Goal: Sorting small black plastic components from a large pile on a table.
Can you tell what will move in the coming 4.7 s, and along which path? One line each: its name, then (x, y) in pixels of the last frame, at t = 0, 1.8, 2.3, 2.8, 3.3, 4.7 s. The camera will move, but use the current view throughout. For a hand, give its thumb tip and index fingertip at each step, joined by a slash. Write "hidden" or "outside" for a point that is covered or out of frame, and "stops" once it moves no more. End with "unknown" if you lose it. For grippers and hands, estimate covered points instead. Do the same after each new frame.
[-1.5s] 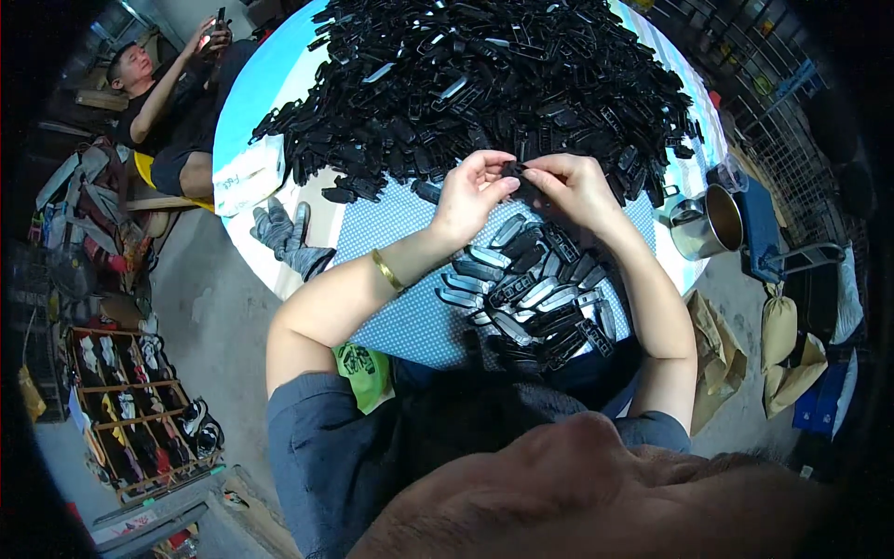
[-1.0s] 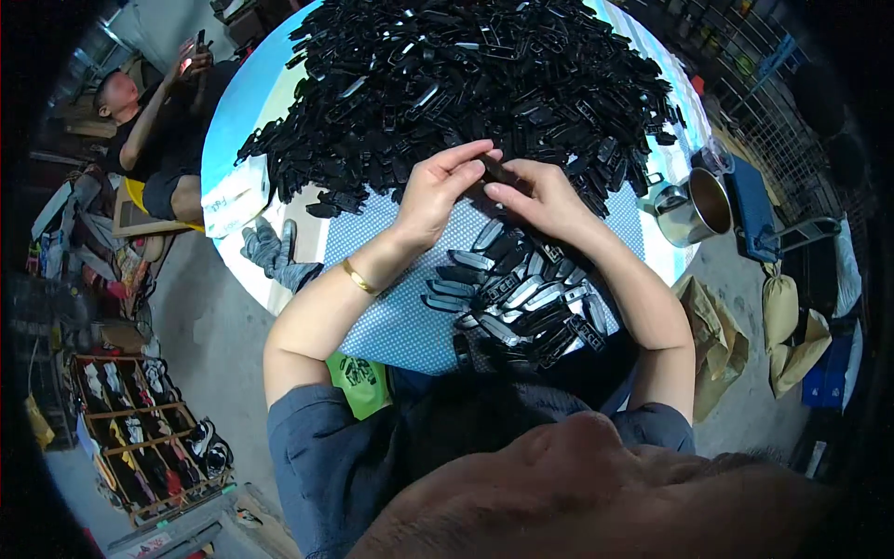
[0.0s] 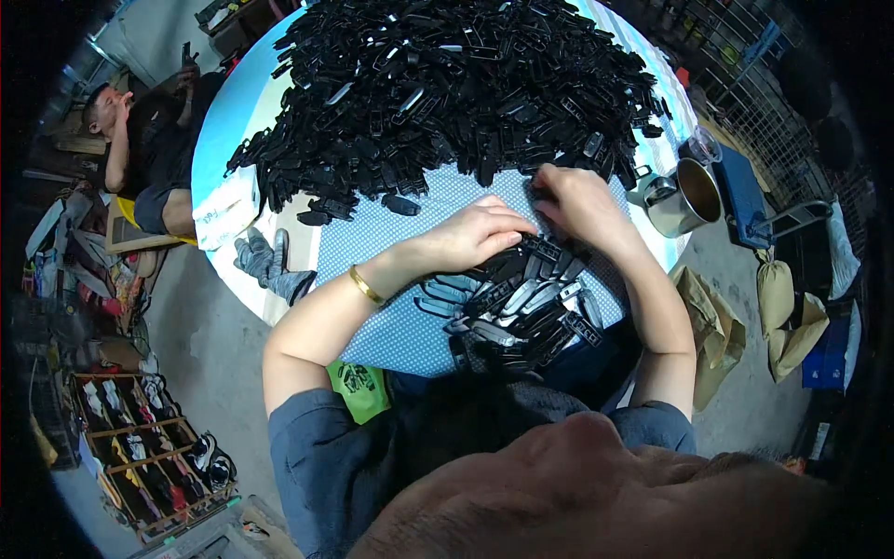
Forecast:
black plastic clip: hidden (485, 170) (483, 166) (485, 178) (502, 226) (503, 239)
left hand: (516, 243)/(530, 231) (477, 181)/(479, 156) (473, 172)/(476, 148) (470, 168)/(486, 160) (510, 230)/(516, 209) (471, 170)/(475, 149)
right hand: (542, 203)/(544, 182) (494, 170)/(492, 160) (488, 181)/(490, 160) (480, 201)/(487, 179) (541, 83)/(542, 53) (494, 174)/(480, 151)

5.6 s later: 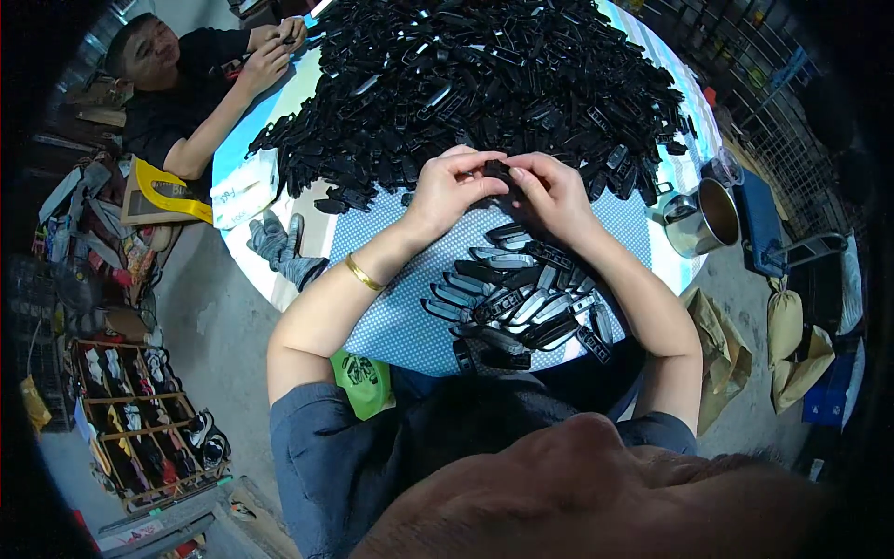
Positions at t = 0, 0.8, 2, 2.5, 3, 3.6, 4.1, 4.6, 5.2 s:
black plastic clip: (497, 172) (510, 174) (513, 235) stops
black plastic clip: hidden hidden hidden (520, 141) (520, 142) (526, 157) (507, 192) (493, 232) (493, 232)
left hand: (495, 188)/(500, 162) (486, 165)/(500, 146) (520, 166)/(544, 150) (510, 149)/(514, 134) (504, 149)/(509, 129) (507, 146)/(522, 133) (516, 176)/(523, 162) (520, 166)/(516, 146) (520, 150)/(522, 125)
right hand: (513, 169)/(503, 161) (496, 198)/(504, 181) (574, 126)/(569, 92) (534, 158)/(532, 137) (528, 165)/(528, 140) (514, 177)/(517, 164) (552, 161)/(550, 140) (575, 150)/(562, 133) (546, 143)/(537, 130)

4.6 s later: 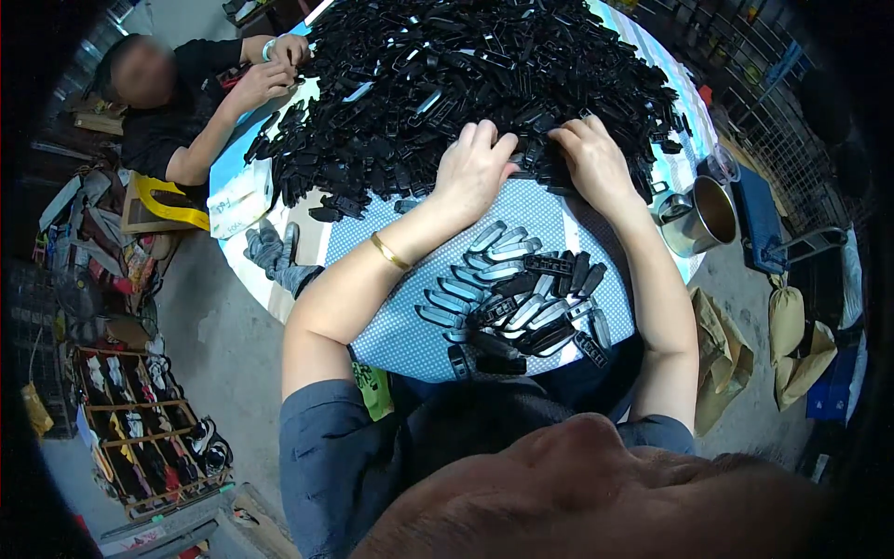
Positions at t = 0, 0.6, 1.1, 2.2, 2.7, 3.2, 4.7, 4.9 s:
black plastic clip: hidden (520, 143) (521, 149) (518, 230) stops
left hand: (512, 170)/(508, 150) (511, 153)/(514, 128) (512, 160)/(515, 134) (499, 172)/(508, 159) (493, 180)/(494, 165) (508, 198)/(513, 188) (510, 154)/(520, 139) (505, 155)/(514, 143)
right hand: (568, 152)/(554, 135) (538, 145)/(529, 133) (532, 150)/(530, 140) (581, 146)/(573, 131) (574, 152)/(573, 142) (599, 142)/(596, 131) (536, 148)/(524, 141) (531, 151)/(520, 145)

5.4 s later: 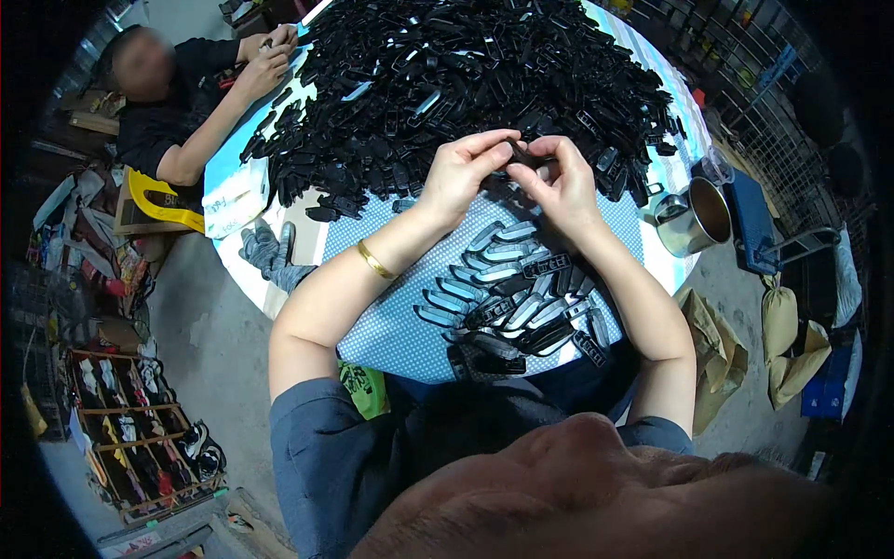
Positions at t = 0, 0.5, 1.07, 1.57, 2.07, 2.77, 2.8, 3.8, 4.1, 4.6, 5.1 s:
black plastic clip: (522, 157) (523, 170) (507, 238) stops
black plastic clip: hidden hidden hidden hidden (487, 154) (488, 167) (489, 167) (507, 218) stops
left hand: (505, 150)/(515, 136) (505, 163)/(515, 145) (436, 212)/(444, 195) (496, 192)/(502, 171) (485, 165)/(486, 137) (479, 176)/(486, 153) (479, 176)/(486, 154) (462, 182)/(462, 158) (472, 187)/(475, 167) (478, 168)/(489, 157) (485, 180)/(496, 160)
right hand: (523, 162)/(533, 151) (510, 191)/(515, 171) (516, 244)/(507, 228) (559, 69)/(556, 48) (515, 146)/(502, 134) (506, 173)/(496, 162) (505, 174)/(497, 162) (517, 214)/(522, 201) (508, 98)/(513, 84) (532, 115)/(518, 78) (514, 161)/(506, 152)

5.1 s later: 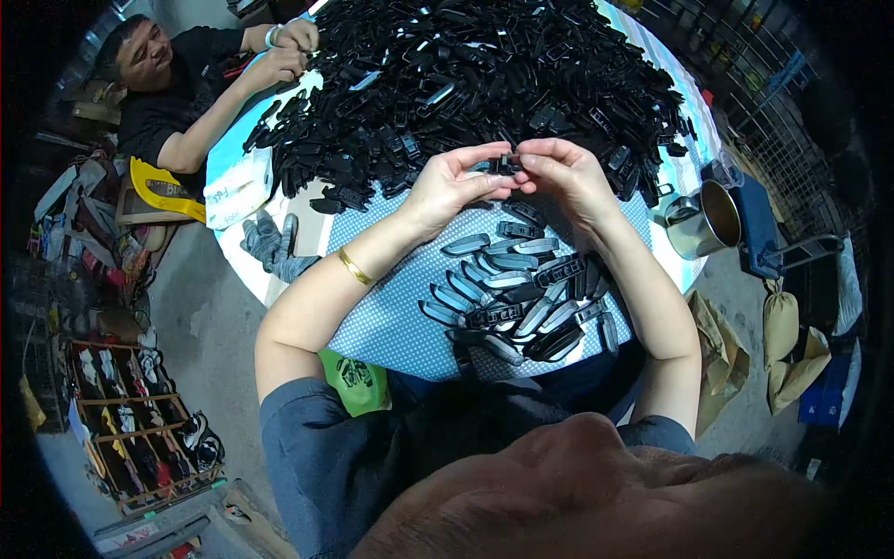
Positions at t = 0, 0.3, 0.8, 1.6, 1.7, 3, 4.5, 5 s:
black plastic clip: (503, 165) (502, 169) (511, 168) (517, 210) (515, 212) (524, 226) stops
left hand: (495, 175)/(506, 154) (494, 179)/(505, 160) (488, 162)/(498, 145) (478, 171)/(500, 143) (479, 172)/(503, 143) (490, 174)/(496, 158) (484, 165)/(491, 140) (481, 156)/(496, 142)
right hand: (525, 156)/(516, 147) (517, 162)/(507, 159) (501, 181)/(516, 163) (523, 218)/(516, 200) (525, 219)/(519, 203) (531, 141)/(535, 138) (504, 159)/(497, 150) (491, 185)/(494, 178)

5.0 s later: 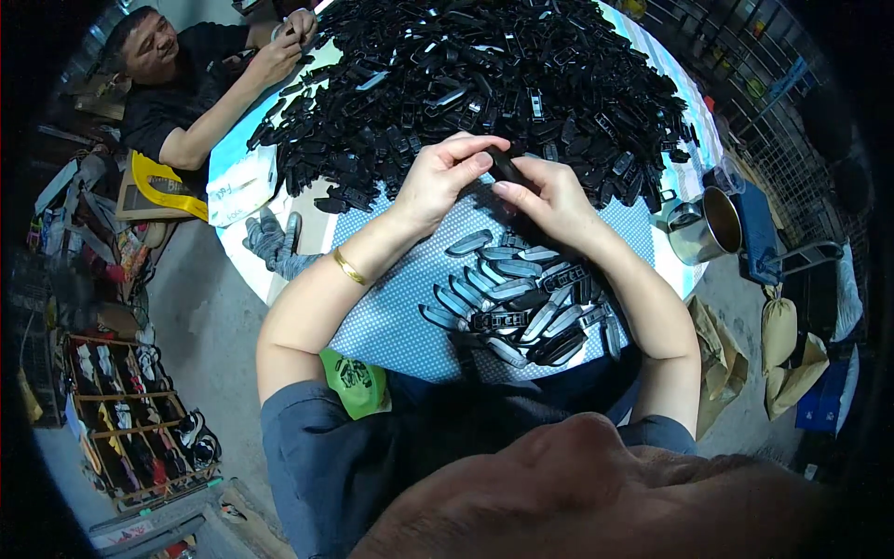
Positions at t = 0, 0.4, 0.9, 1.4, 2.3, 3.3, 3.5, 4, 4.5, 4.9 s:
black plastic clip: (504, 166) (498, 183) (489, 223) (489, 223) (489, 223) (489, 223) (489, 223) hidden hidden hidden
black plastic clip: hidden hidden hidden hidden (494, 165) (505, 162) (503, 167) (473, 232) stops
left hand: (486, 158)/(502, 145) (492, 165)/(502, 153) (498, 194)/(516, 174) (487, 186)/(503, 168) (476, 139)/(490, 141) (487, 158)/(497, 140) (486, 161)/(500, 147) (494, 212)/(486, 201) (487, 162)/(505, 182) (495, 170)/(509, 160)
right hand: (496, 188)/(499, 180) (528, 182)/(535, 177) (527, 203)/(532, 190) (530, 107)/(505, 86) (512, 181)/(498, 153) (503, 178)/(511, 145) (499, 191)/(503, 165) (518, 205)/(518, 186) (509, 159)/(511, 144) (483, 87)/(489, 58)

